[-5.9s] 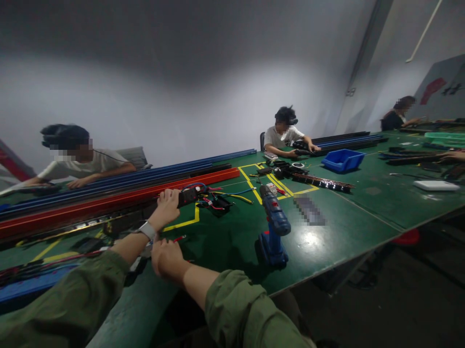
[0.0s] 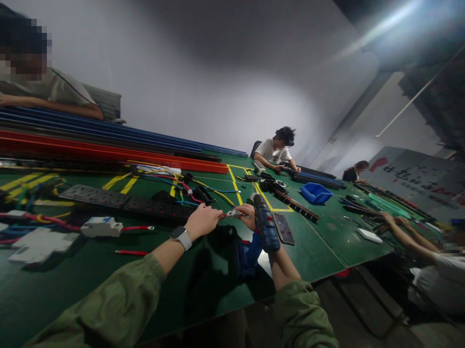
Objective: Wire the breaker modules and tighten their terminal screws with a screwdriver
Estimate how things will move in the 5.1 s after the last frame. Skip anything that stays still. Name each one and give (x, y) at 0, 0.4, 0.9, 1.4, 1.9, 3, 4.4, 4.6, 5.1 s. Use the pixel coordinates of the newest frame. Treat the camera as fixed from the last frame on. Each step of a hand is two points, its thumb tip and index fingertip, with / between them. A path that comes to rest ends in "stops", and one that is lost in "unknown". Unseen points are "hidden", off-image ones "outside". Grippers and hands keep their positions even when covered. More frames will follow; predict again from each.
blue cordless drill: (258, 237) (258, 237) (258, 237) (258, 237) hidden (254, 252) (251, 258) stops
left hand: (221, 217)/(220, 218) (222, 219)/(220, 220) (221, 221)/(228, 213) (225, 221)/(230, 208) (220, 215)/(223, 215) stops

